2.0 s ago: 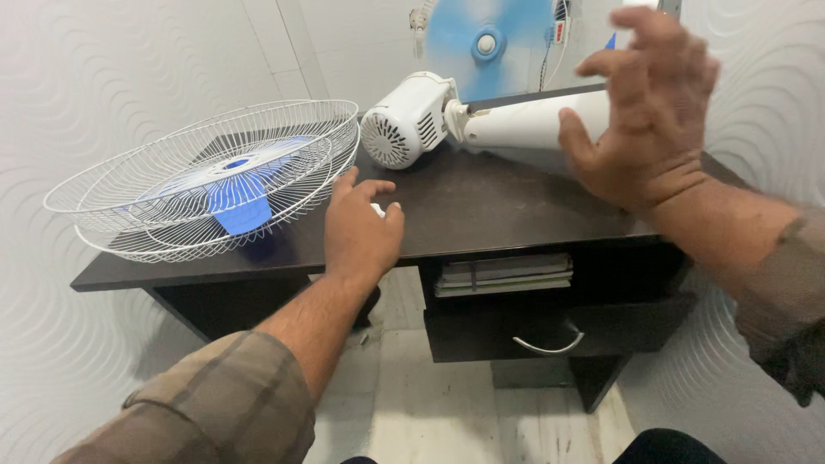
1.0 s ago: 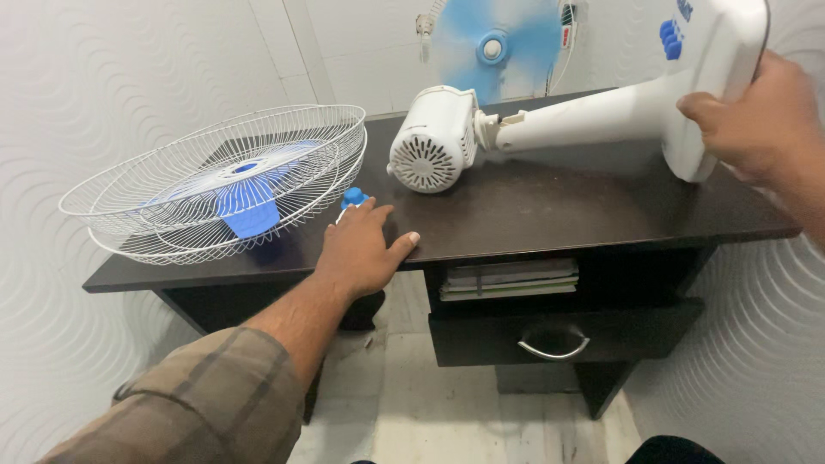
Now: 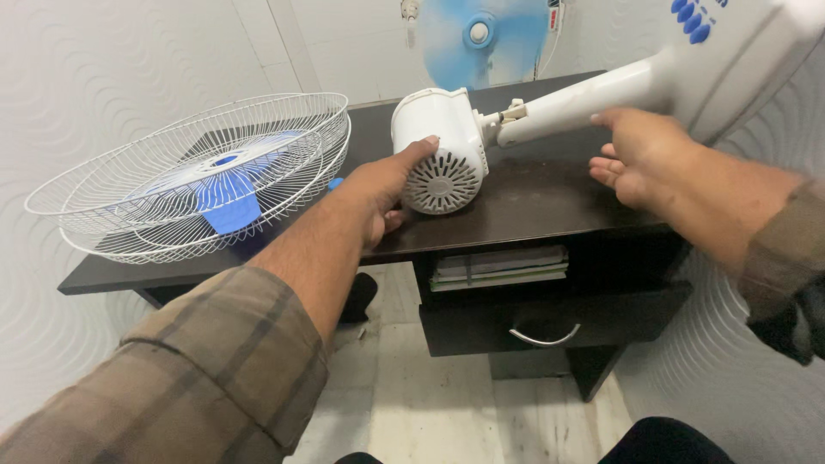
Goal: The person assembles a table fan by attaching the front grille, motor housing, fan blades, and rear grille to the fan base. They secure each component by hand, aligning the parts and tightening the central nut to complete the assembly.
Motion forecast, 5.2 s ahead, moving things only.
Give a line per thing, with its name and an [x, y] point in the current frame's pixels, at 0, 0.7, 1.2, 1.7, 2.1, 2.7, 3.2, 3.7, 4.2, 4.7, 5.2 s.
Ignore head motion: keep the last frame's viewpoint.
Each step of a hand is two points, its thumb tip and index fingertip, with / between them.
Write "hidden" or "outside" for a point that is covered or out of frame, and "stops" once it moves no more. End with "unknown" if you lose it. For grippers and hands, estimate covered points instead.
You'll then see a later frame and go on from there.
white fan body with motor and base: [577, 106] [569, 108] [569, 106] [577, 85] [579, 89] [571, 85] [585, 85] [598, 85] [586, 86] stops
white plastic ring nut: [333, 208] [333, 208] [333, 208] [333, 208] [333, 208] [333, 208] [340, 209] [346, 210] [352, 210] [355, 153] [400, 46]
left hand: [434, 143]/[427, 176] [439, 142]/[433, 160] [443, 145]/[434, 163] [450, 188]/[398, 160] [438, 211]/[383, 145] [449, 163]/[398, 93] [439, 159]/[400, 96] [427, 147]/[368, 89] [367, 226]/[353, 210] [369, 165]/[353, 161] [426, 56]/[371, 12]
right hand: [600, 115]/[624, 127] [611, 60]/[613, 116] [601, 51]/[592, 96] [621, 49]/[603, 84] [619, 63]/[587, 82] [604, 52]/[574, 77] [554, 59]/[573, 113] [463, 88]/[491, 83] [463, 86]/[485, 79] [461, 91]/[479, 83] [451, 95]/[459, 27]

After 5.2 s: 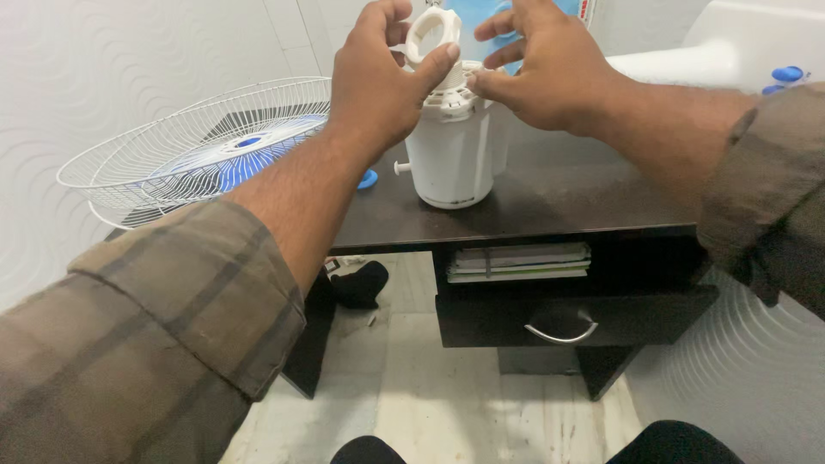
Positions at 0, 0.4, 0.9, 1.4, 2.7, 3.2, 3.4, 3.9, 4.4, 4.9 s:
white wire rear grille: [232, 139] [232, 139] [232, 139] [242, 129] [445, 10] [450, 55] [456, 62] [450, 47] [450, 47] [440, 29]
white plastic ring nut: [433, 35] [438, 33] [497, 10] [511, 7] outside [663, 29] [668, 29] [675, 10] [674, 10] outside
left hand: [455, 48]/[404, 3] [448, 55]/[406, 5] [258, 115]/[340, 141] [284, 138]/[328, 134] [323, 76]/[361, 129] [284, 49]/[319, 148] [283, 78]/[292, 126] [268, 88]/[284, 111] [259, 81]/[280, 108] [236, 62]/[253, 90]
right hand: [477, 87]/[489, 21] [449, 77]/[453, 58] [490, 15]/[498, 29] [513, 12]/[515, 24] outside [651, 12]/[630, 14] [656, 17]/[630, 16] [661, 0]/outside outside outside

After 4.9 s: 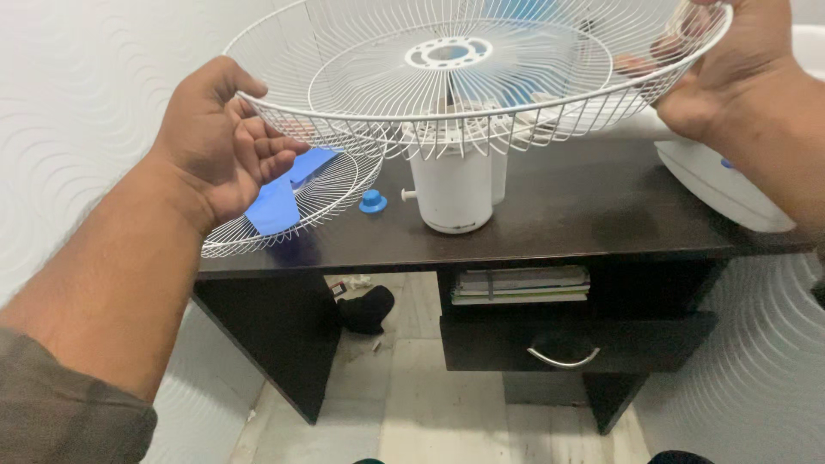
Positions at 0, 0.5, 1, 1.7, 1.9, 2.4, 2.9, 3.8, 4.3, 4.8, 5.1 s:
white wire rear grille: [454, 59] [460, 93] [457, 94] [458, 105] [466, 95] [453, 92] [454, 96] [465, 112] [459, 112] [467, 108] [469, 108]
white plastic ring nut: [690, 21] [679, 59] [669, 52] [684, 65] [692, 51] [674, 45] [671, 55] [689, 68] [592, 61] [492, 52] [478, 27]
left hand: [253, 85]/[268, 109] [279, 128]/[275, 139] [237, 92]/[304, 100] [227, 101]/[299, 99] [244, 96]/[304, 99] [234, 94]/[301, 103] [233, 92]/[298, 93] [252, 106]/[302, 112] [234, 1]/[232, 9] [448, 152]/[446, 103] [463, 166]/[465, 108]
right hand: [678, 8]/outside [679, 38]/[645, 33] [685, 18]/[632, 27] [697, 9]/[628, 40] [706, 7]/[645, 32] [671, 3]/[625, 21] [671, 16]/[635, 41] [688, 31]/[662, 55] [629, 28]/[642, 35] [485, 97]/[505, 46] [469, 73]/[493, 42]

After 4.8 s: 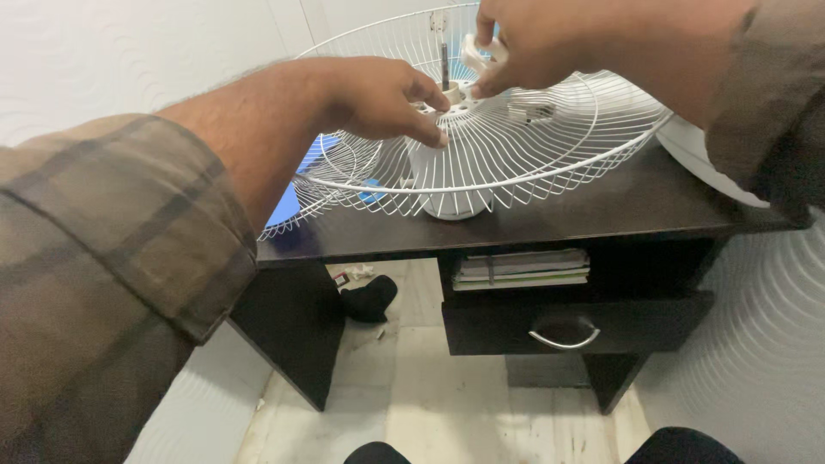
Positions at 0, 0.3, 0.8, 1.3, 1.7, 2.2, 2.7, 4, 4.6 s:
white plastic ring nut: [483, 53] [469, 30] [451, 72] [447, 82] [447, 80] [445, 80] [447, 83] stops
left hand: [443, 146]/[441, 101] [458, 158]/[459, 106] [452, 161]/[458, 108] [449, 164]/[458, 106] stops
right hand: [478, 94]/[496, 47] [463, 73]/[485, 44] [461, 93]/[445, 38] [463, 95]/[462, 64] [455, 88]/[462, 60] [457, 94]/[459, 65] [458, 87]/[466, 62] [469, 98]/[481, 82] [465, 100]/[482, 77]

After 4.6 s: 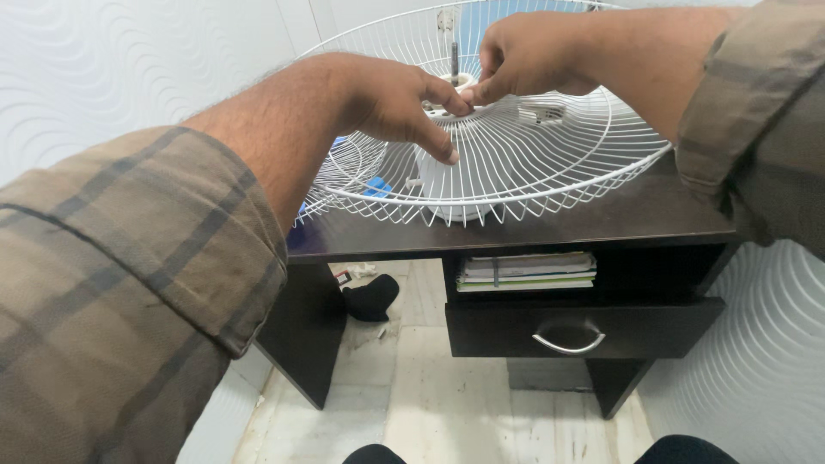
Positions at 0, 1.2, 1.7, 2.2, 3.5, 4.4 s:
right hand: [472, 101]/[489, 79] [474, 101]/[489, 79] [466, 101]/[480, 76] [470, 105]/[488, 92] [467, 104]/[472, 68] [466, 106]/[473, 73]

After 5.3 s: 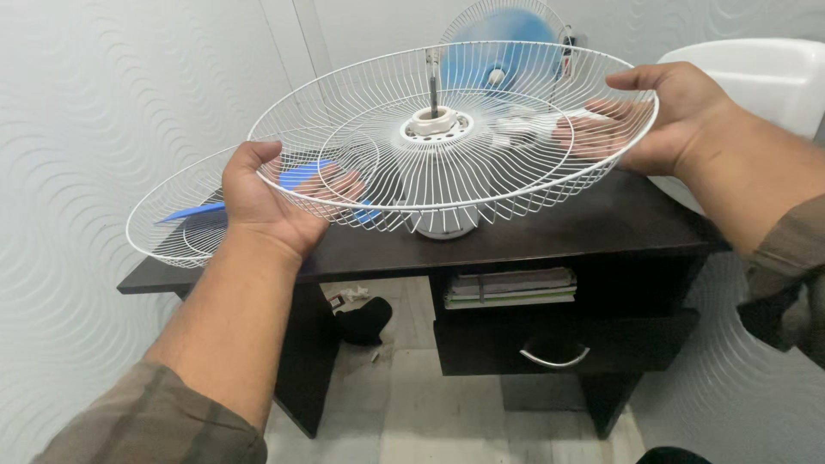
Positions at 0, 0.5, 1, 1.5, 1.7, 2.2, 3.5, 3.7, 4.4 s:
white plastic ring nut: [434, 121] [434, 121] [434, 121] [434, 121] [434, 121] [434, 121] [443, 112] [444, 111] [442, 98]
left hand: [272, 143]/[300, 143] [278, 131]/[303, 142] [261, 125]/[320, 133] [261, 130]/[297, 159] [280, 126]/[295, 161] [283, 126]/[296, 158] [290, 116]/[300, 145] [295, 122]/[302, 144] [321, 145]/[329, 167]
right hand: [616, 76]/[573, 98] [643, 58]/[586, 100] [664, 43]/[585, 67] [623, 62]/[565, 82] [624, 63]/[568, 86] [630, 41]/[635, 48] [527, 146]/[473, 102] [535, 145]/[473, 105] [601, 89]/[604, 103]

